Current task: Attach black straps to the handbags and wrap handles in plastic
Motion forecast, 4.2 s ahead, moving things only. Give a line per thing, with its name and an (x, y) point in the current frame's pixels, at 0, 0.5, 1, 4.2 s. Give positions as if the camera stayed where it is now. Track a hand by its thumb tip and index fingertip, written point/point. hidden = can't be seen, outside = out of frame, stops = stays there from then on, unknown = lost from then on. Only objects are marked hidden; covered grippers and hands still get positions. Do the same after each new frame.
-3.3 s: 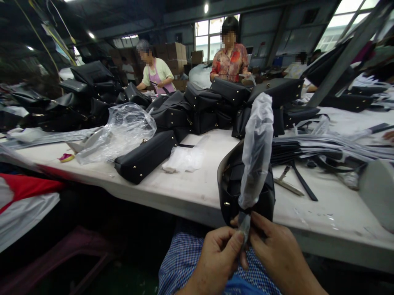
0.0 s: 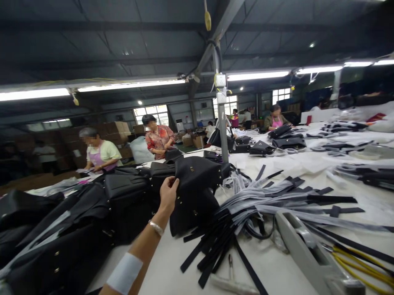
black handbag with gold clasp: (196, 182) outside outside outside
left hand: (178, 177)/(176, 177) outside outside outside/(146, 264)

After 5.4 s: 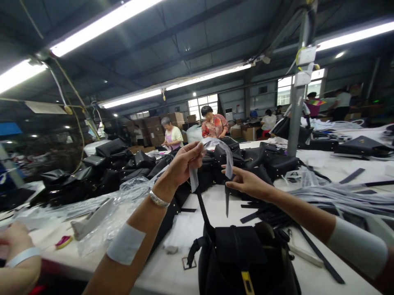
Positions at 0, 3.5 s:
black strap in plastic sleeve: (214, 141) (220, 203)
left hand: (206, 145)/(201, 153) (216, 215)/(215, 216)

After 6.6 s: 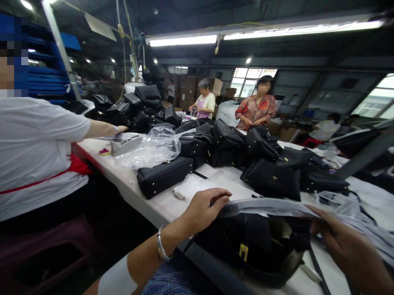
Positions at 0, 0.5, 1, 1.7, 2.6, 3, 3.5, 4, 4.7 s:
black handbag with gold clasp: (252, 244) (252, 244) (252, 244) (252, 244) (252, 244) (252, 244) (252, 244) (252, 244) (245, 248)
black strap in plastic sleeve: (271, 206) (260, 203) (274, 209) (278, 226) (277, 239) (272, 237) (278, 248) (278, 251) (257, 236)
left hand: (229, 196)/(233, 196) (301, 211)/(278, 213) (351, 229)/(314, 230) (348, 262)/(312, 253) (290, 252)/(303, 256) (283, 247)/(295, 250) (319, 244)/(301, 248) (327, 249)/(304, 248) (313, 239)/(294, 233)

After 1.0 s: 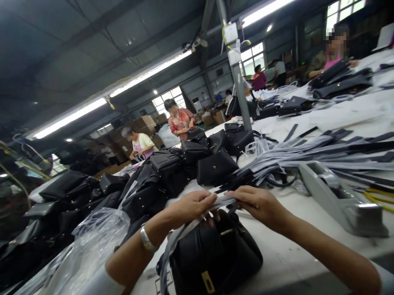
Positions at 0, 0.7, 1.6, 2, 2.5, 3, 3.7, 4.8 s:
black handbag with gold clasp: (214, 254) (214, 254) (214, 254) (214, 254) (214, 254) (214, 254) (219, 265) (218, 273)
black strap in plastic sleeve: (188, 225) (192, 243) (207, 247) (205, 249) (201, 263) (196, 273) (179, 275) (188, 280)
left hand: (222, 197)/(220, 211) (239, 220)/(229, 231) (218, 249)/(227, 240) (216, 247)/(225, 238) (225, 222)/(229, 229) (235, 216)/(230, 227) (227, 216)/(220, 221) (232, 227)/(229, 237)
right hand: (235, 201)/(224, 194) (252, 212)/(245, 212) (267, 237)/(260, 232) (267, 236)/(259, 229) (267, 230)/(259, 224) (247, 220)/(238, 204) (229, 227)/(230, 220) (230, 233)/(229, 223)

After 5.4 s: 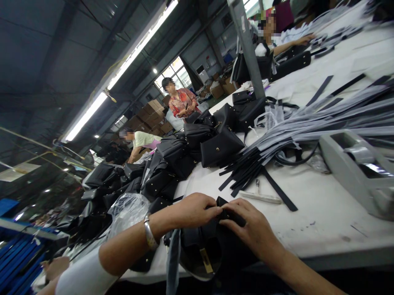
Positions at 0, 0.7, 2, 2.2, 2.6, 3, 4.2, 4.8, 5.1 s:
black handbag with gold clasp: (219, 244) (220, 245) (223, 247) (223, 249) (222, 251) (224, 247) (225, 246) (223, 250) (223, 249)
black strap in plastic sleeve: (174, 261) (171, 266) (227, 219) (228, 221) (229, 224) (221, 227) (217, 228) (184, 266) (186, 265)
left hand: (223, 210)/(216, 221) (225, 218)/(226, 209) (234, 226)/(235, 213) (235, 229)/(233, 216) (235, 230)/(235, 221) (231, 230)/(230, 218) (226, 229)/(226, 218) (225, 226)/(221, 223) (227, 225)/(225, 221)
right hand: (224, 217)/(222, 209) (230, 219)/(227, 213) (237, 215)/(232, 215) (235, 219)/(233, 219) (239, 225)/(238, 226) (254, 226)/(254, 229) (268, 217)/(263, 213) (231, 229)/(232, 226) (232, 225)/(233, 226)

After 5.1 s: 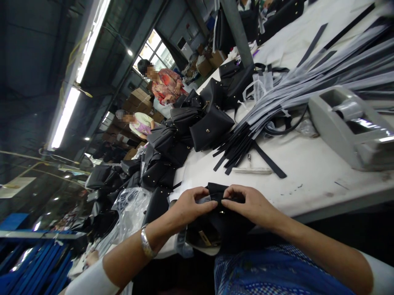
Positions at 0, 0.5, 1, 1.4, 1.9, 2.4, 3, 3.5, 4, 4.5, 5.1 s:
black handbag with gold clasp: (219, 223) (219, 223) (218, 219) (218, 219) (221, 222) (214, 224) (215, 224) (215, 221) (221, 221) (213, 216) (213, 216)
black strap in plastic sleeve: (183, 244) (182, 244) (206, 200) (206, 200) (180, 252) (179, 256) (209, 210) (209, 209) (178, 244) (185, 240) (175, 231)
T-shaped punch tool with pale handle: (252, 170) (252, 170) (252, 170) (251, 162) (255, 189) (233, 205) (234, 213) (230, 216) (251, 182) (227, 174) hidden
left hand: (219, 203)/(217, 199) (218, 202)/(214, 201) (215, 200)/(214, 199) (215, 201)/(214, 199) (216, 202)/(215, 200) (216, 206)/(214, 202) (216, 208)/(214, 202) (215, 207)/(214, 201) (210, 201)/(214, 196) (197, 203)/(199, 212) (160, 252)/(185, 245)
right hand: (224, 201)/(226, 202) (221, 201)/(224, 201) (237, 182)/(235, 181) (250, 173)/(242, 169) (236, 195)/(239, 197) (223, 209)/(224, 213) (226, 217)/(224, 215) (221, 215)/(222, 219) (228, 187)/(234, 190) (230, 186)/(229, 184) (171, 217)/(176, 205)

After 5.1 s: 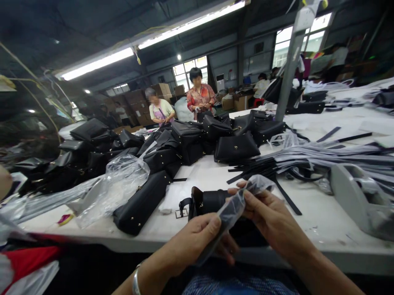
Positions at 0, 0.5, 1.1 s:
black strap in plastic sleeve: (237, 205) (200, 179) (214, 160)
left hand: (222, 215)/(233, 224) (173, 195)/(176, 208) (176, 193)/(180, 189)
right hand: (244, 188)/(237, 184) (214, 180)/(211, 172) (201, 166)/(195, 144)

